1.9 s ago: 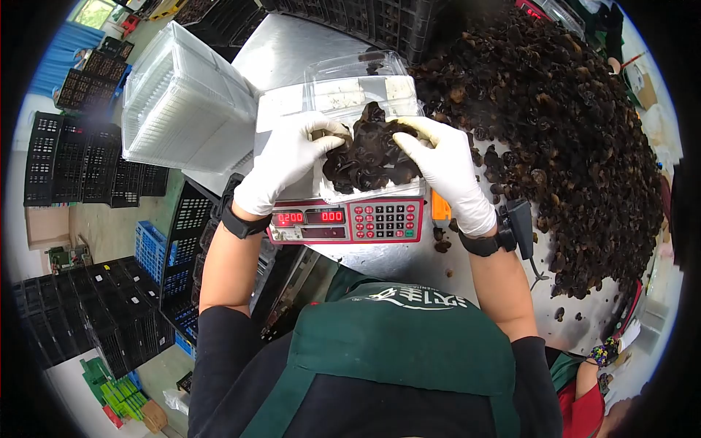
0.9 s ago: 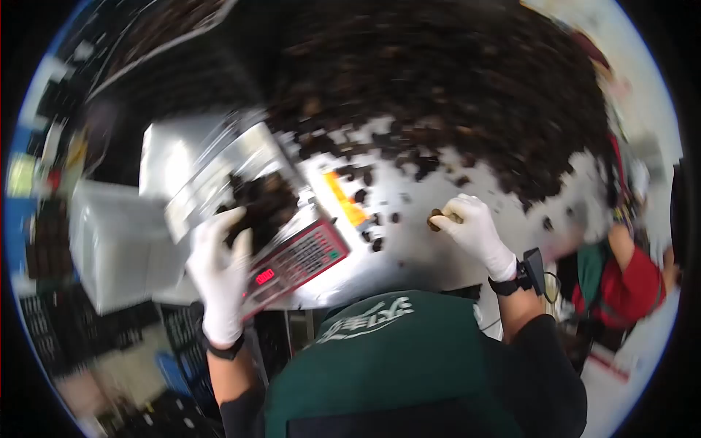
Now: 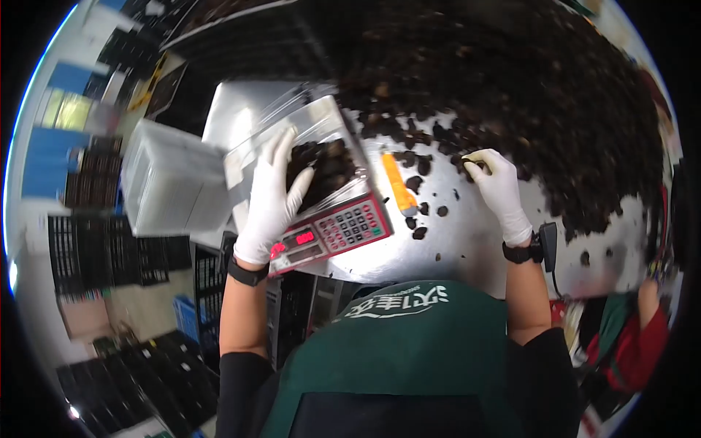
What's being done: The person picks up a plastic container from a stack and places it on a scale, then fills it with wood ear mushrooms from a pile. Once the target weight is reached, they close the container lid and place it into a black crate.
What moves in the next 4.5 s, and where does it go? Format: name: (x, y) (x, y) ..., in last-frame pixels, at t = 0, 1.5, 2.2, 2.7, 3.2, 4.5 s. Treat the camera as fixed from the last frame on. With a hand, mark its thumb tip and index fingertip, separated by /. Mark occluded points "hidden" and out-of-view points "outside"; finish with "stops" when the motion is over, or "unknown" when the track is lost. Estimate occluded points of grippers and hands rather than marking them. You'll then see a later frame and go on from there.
clear plastic clamshell container: (308, 160) (311, 167) (322, 171) (335, 181) (238, 338) hidden
left hand: (302, 170)/(289, 133) (280, 215)/(262, 187) (195, 224)/(184, 207) (281, 200)/(284, 189) (230, 359)/(225, 347) (117, 194)/(115, 186)
right hand: (467, 166)/(470, 159) (361, 163)/(354, 149) (434, 195)/(424, 185) (354, 209)/(351, 213) (310, 283)/(303, 280) (483, 237)/(490, 217)

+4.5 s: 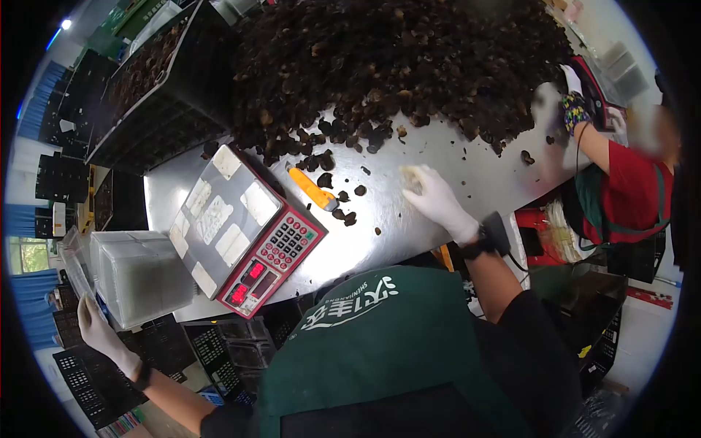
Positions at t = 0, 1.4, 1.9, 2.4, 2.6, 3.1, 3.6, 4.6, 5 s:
clear plastic clamshell container: (77, 268) (226, 215) (225, 214) stops
handful of wood ear mushrooms: hidden (363, 106) (273, 122) (208, 169) (210, 180) (225, 201) (229, 206) (236, 210) (239, 212)
left hand: (95, 295)/(92, 290) (240, 258)/(233, 243) (239, 257)/(229, 242) (221, 208)/(199, 190) (214, 214)/(194, 198) (228, 235)/(218, 231) (232, 234)/(224, 227) (290, 218)/(273, 182) (238, 213)/(226, 183)
right hand: (404, 193)/(403, 172) (362, 75)/(347, 80) (273, 86)/(255, 92) (200, 133)/(188, 140) (202, 143)/(192, 150) (218, 168)/(204, 175) (225, 178)/(217, 190) (261, 175)/(247, 190) (506, 214)/(495, 214)

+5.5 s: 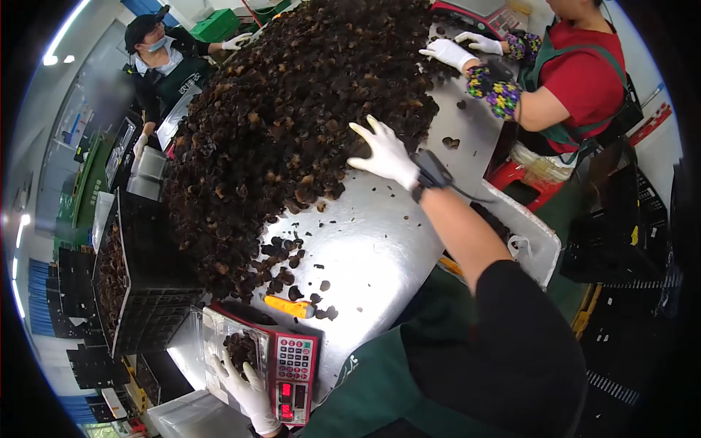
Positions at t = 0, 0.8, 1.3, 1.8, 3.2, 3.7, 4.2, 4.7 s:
small bunch of wood ear mushrooms: hidden hidden (368, 210) (364, 213) (253, 344) stops
small bunch of wood ear mushrooms: hidden hidden hidden hidden (334, 231) (318, 248) (302, 228) (208, 337)
left hand: (244, 365)/(223, 353) (248, 360)/(233, 347) (247, 363)/(230, 351) (246, 372)/(227, 358) (231, 399)/(212, 391) (236, 382)/(222, 373) (236, 413)/(220, 407) (243, 434)/(227, 430)
right hand: (355, 163)/(355, 129) (304, 222)/(290, 198) (364, 228)/(355, 194) (351, 212)/(344, 209) (332, 241)/(315, 224) (322, 255)/(304, 240) (298, 233)/(291, 228) (213, 342)/(202, 343)

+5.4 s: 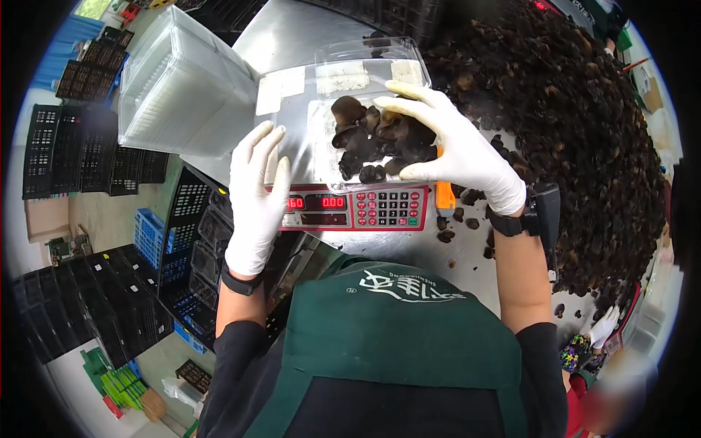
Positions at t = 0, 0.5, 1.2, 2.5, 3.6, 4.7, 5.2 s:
brown mushroom piece: hidden (382, 124) (424, 203) hidden hidden hidden hidden
few dark wood ear mushrooms: hidden hidden hidden (544, 267) (537, 269) (534, 260) (489, 258)
left hand: (279, 158)/(279, 133) (292, 144)/(293, 117) (413, 199)/(425, 168) (328, 188)/(339, 150) (338, 184)/(350, 148) (326, 196)/(338, 164) (486, 255)/(502, 246)
right hand: (408, 171)/(385, 105) (438, 186)/(443, 124) (462, 225)/(455, 198) (563, 267)/(558, 251) (548, 274)/(548, 261) (535, 259)/(542, 258) (489, 259)/(503, 254)

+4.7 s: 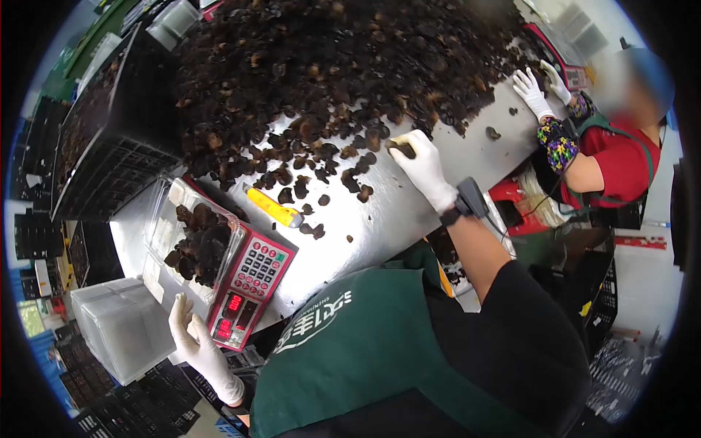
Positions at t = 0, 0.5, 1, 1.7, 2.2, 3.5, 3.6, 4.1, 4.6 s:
few dark wood ear mushrooms: (402, 149) (316, 222) (311, 241) (195, 237) (195, 238) hidden hidden hidden hidden
small clump of wood ear mushrooms: hidden hidden hidden hidden hidden (241, 195) (269, 194) (287, 221) (275, 218)
left hand: (195, 314)/(179, 295) (285, 237)/(281, 220) (288, 257)/(285, 244) unknown
right hand: (392, 151)/(396, 143) (305, 229)/(301, 216) (304, 252)/(294, 241) (189, 259)/(176, 253) (193, 206)/(185, 200) (233, 187)/(223, 191) (261, 180)/(248, 181) (266, 209)/(263, 220) (249, 209)/(255, 226)

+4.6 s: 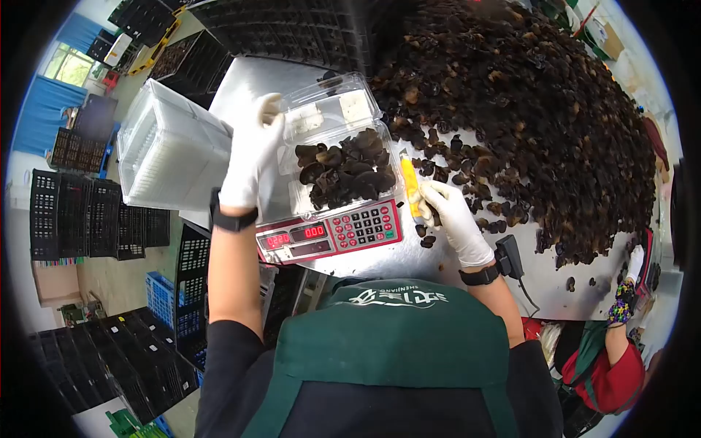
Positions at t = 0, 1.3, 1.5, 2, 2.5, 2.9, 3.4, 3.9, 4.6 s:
clear plastic clamshell container: (337, 148) (343, 168) (341, 166) (344, 170) (339, 176) (322, 235) (218, 351) (203, 327) hidden
small clump of wood ear mushrooms: (434, 212) (416, 198) (414, 204) (424, 205) (409, 249) (390, 258) (363, 278) (385, 268) (483, 268)
left hand: (286, 118)/(283, 97) (311, 217)/(292, 184) (304, 212)/(289, 181) (298, 213)/(282, 187) (294, 137)/(285, 112) (301, 253)/(287, 227) (214, 365)/(212, 358) (196, 329)/(188, 323) (136, 154)/(134, 154)
right hand: (422, 186)/(411, 201) (404, 172)/(404, 187) (399, 179)/(397, 197) (414, 176)/(406, 193) (397, 227)/(383, 232) (372, 227)/(372, 242) (342, 262)/(337, 269) (370, 255)/(364, 261) (484, 255)/(478, 252)

